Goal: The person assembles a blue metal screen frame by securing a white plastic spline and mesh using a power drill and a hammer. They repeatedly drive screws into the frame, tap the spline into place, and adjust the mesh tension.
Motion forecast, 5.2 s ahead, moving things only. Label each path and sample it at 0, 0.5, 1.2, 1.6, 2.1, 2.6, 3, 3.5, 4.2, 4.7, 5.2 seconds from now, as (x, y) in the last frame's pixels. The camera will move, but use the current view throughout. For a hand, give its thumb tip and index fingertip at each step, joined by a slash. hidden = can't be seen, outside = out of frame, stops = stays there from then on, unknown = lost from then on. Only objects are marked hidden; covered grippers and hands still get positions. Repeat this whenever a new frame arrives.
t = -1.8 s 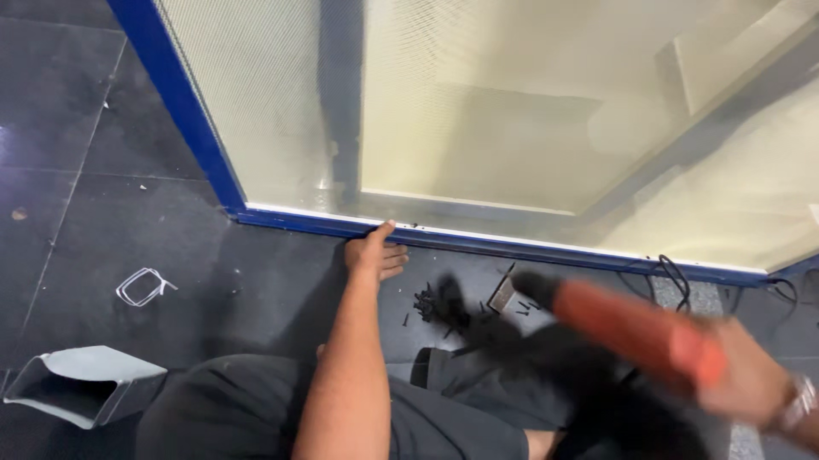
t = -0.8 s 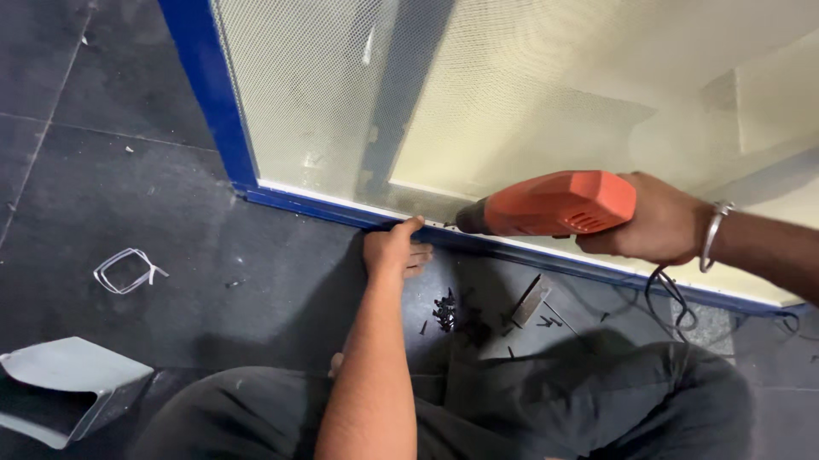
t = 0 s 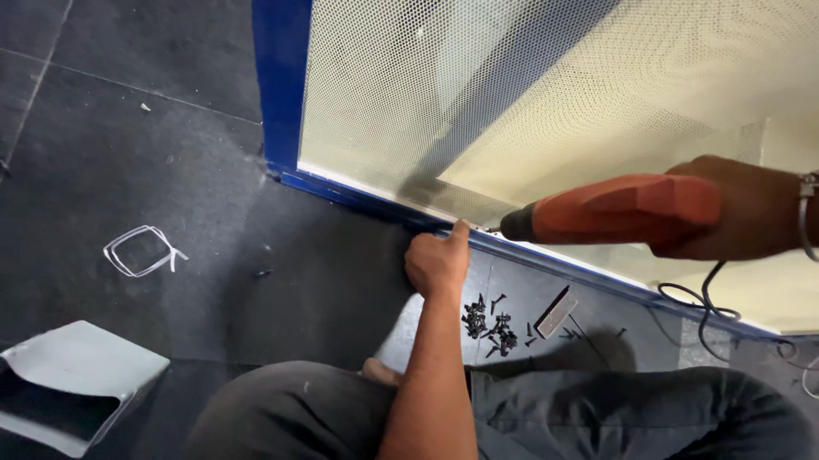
orange corded power drill: (614, 211) (620, 215) (609, 216) (625, 210) outside outside outside outside outside outside outside
left hand: (463, 220)/(445, 247) (466, 223)/(446, 249) (466, 225)/(448, 250) (486, 232)/(460, 262) (548, 259)/(540, 246) (594, 238)/(571, 234) (743, 426)/(740, 390) (485, 340)/(439, 280) (458, 322)/(431, 289) (456, 327)/(428, 299) (526, 308)/(530, 267)
right hand: (659, 257)/(660, 231) (663, 260)/(654, 225) (666, 259)/(661, 232) (671, 259)/(671, 239) outside/(815, 445) outside outside outside outside outside outside

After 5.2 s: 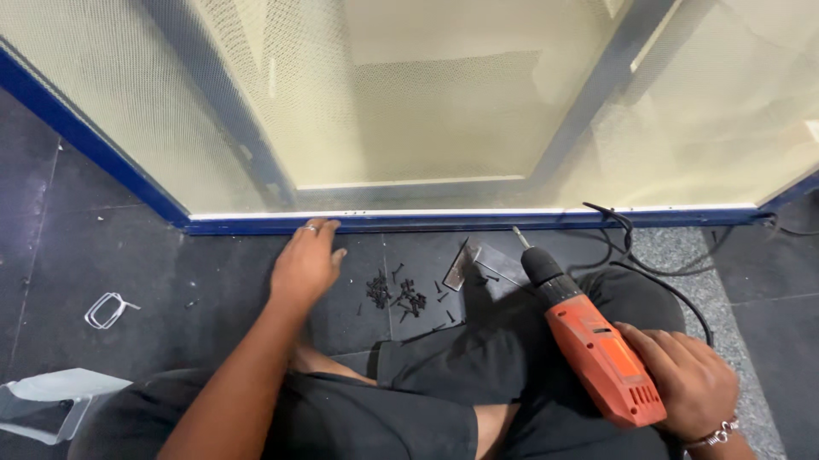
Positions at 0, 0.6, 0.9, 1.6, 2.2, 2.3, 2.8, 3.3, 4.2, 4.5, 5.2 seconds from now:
orange corded power drill: (596, 351) (592, 340) (591, 338) (585, 336) (586, 349) (585, 347) (593, 352) (590, 352) (591, 341) (499, 332) (457, 320)
small black screw: hidden hidden hidden hidden hidden hidden hidden hidden (369, 261) (317, 259) (302, 246)
left hand: (341, 253)/(332, 221) (353, 229)/(357, 211) (354, 227)/(347, 212) (339, 252)/(354, 215) (307, 214)/(392, 203) (373, 219)/(463, 217) (445, 229)/(451, 230) (394, 287)/(386, 270) (359, 261)/(364, 253) (297, 251)/(313, 253) (288, 242)/(308, 243)
right hand: (624, 359)/(625, 324) (621, 355)/(624, 321) (620, 353)/(622, 317) (607, 353)/(612, 314) (609, 368)/(615, 323) (610, 369)/(615, 326) (615, 369)/(623, 328) (612, 367)/(615, 329) (605, 370)/(614, 324) (506, 370)/(503, 328) (457, 362)/(454, 327)

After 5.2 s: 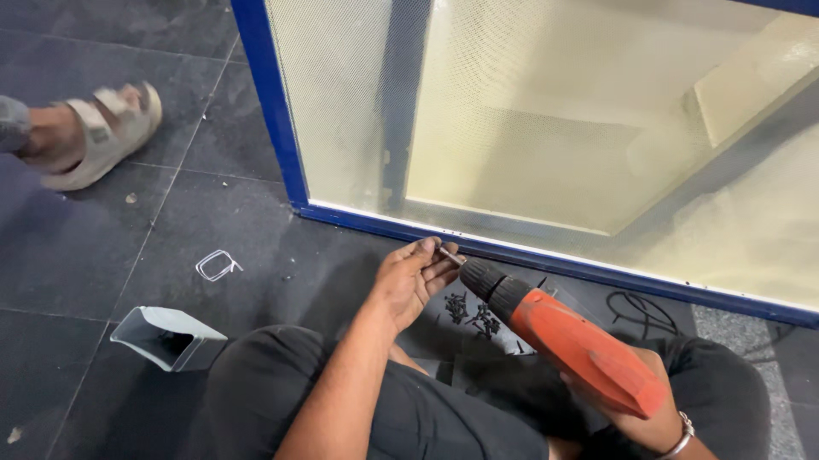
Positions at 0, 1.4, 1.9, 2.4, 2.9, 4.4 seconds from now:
orange corded power drill: (576, 345) (503, 229) (503, 209) (447, 153) (446, 133) (441, 131)
small black screw: (438, 247) (421, 224) (422, 225) hidden hidden hidden
left hand: (427, 240)/(443, 246) (428, 238)/(428, 220) (431, 242)/(429, 224) (392, 138)/(401, 135) (430, 93)/(425, 126) (422, 94)/(421, 125)
right hand: (571, 384)/(571, 351) (506, 261)/(505, 233) (511, 245)/(510, 233) (463, 186)/(465, 182) (459, 171)/(473, 169) (459, 159)/(471, 156)

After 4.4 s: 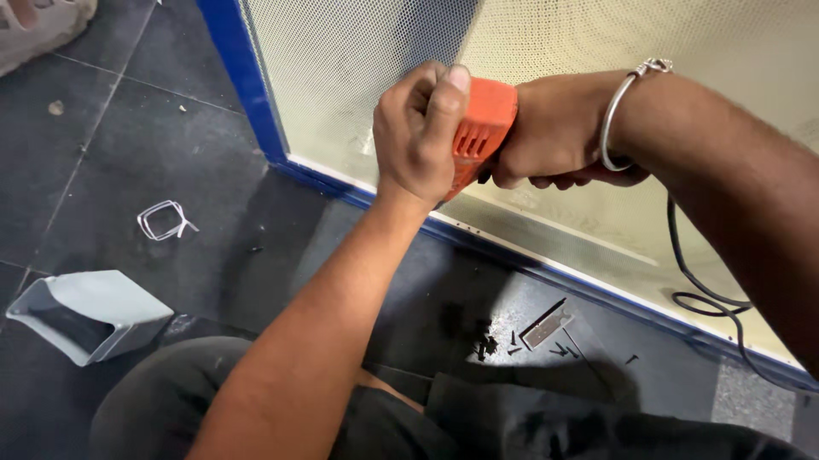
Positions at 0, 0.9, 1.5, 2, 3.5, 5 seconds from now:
orange corded power drill: (476, 134) (475, 140) (473, 148) (507, 174) (530, 206) (481, 208)
left hand: (457, 71)/(446, 115) (451, 75)/(449, 113) (195, 10)/(208, 24) (212, 45)/(256, 73) (203, 72)/(233, 99) (229, 77)/(243, 82)
right hand: (494, 182)/(513, 179) (519, 189)/(524, 186) (496, 199)/(485, 176) (553, 212)/(525, 175) (572, 245)/(543, 211) (502, 237)/(464, 197)

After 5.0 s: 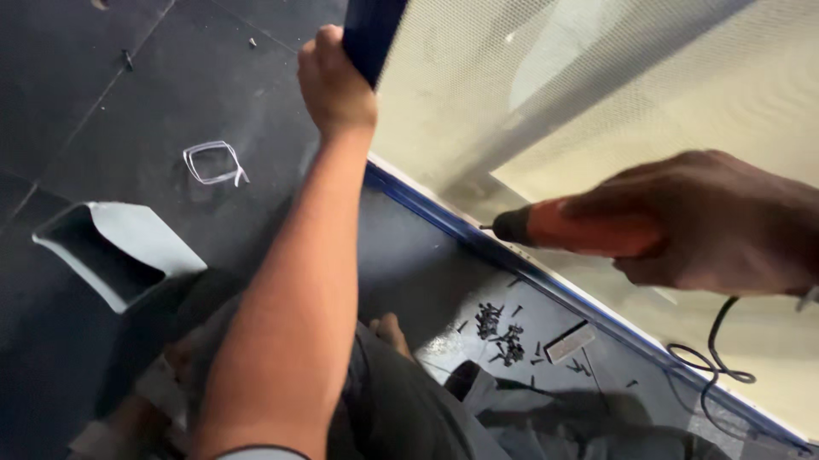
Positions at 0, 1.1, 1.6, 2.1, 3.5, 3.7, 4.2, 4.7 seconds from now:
orange corded power drill: (589, 230) (571, 237) (584, 251) (555, 221) (571, 242) (570, 241) (578, 265) outside
blue metal frame with mesh panels: (601, 128) (601, 128) (601, 128) (601, 128) (601, 128) (601, 128) (601, 128) (693, 185)
left hand: (341, 28)/(344, 35) (328, 23)/(363, 22) (324, 24)/(361, 22) (323, 29)/(355, 22) (323, 25)/(355, 12) (323, 26)/(358, 13) (329, 37)/(351, 25) (360, 41)/(369, 41)
right hand: (612, 263)/(566, 214) (603, 263)/(567, 214) (617, 286)/(575, 227) (603, 257)/(566, 200) (610, 270)/(568, 224) (610, 269)/(564, 220) (645, 315)/(614, 266) outside

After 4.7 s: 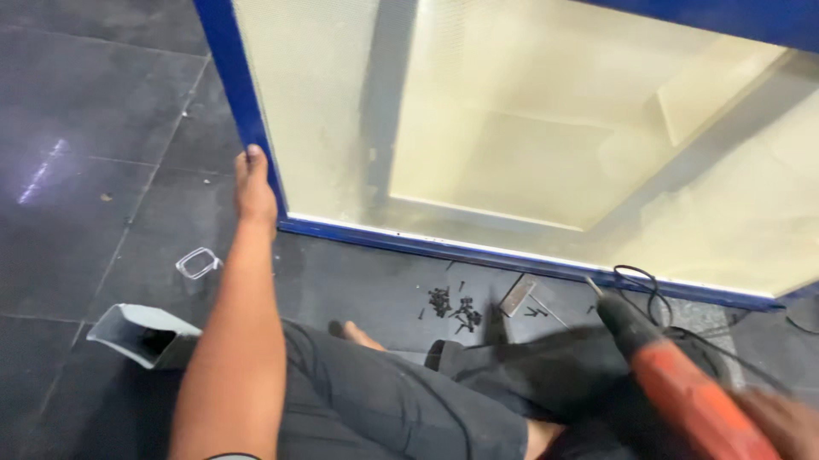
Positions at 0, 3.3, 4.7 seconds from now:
orange corded power drill: (685, 396) hidden (643, 428)
blue metal frame with mesh panels: (525, 141) (519, 117) (492, 117)
left hand: (251, 143)/(265, 144) (341, 83)/(294, 51) (382, 237)/(415, 231)

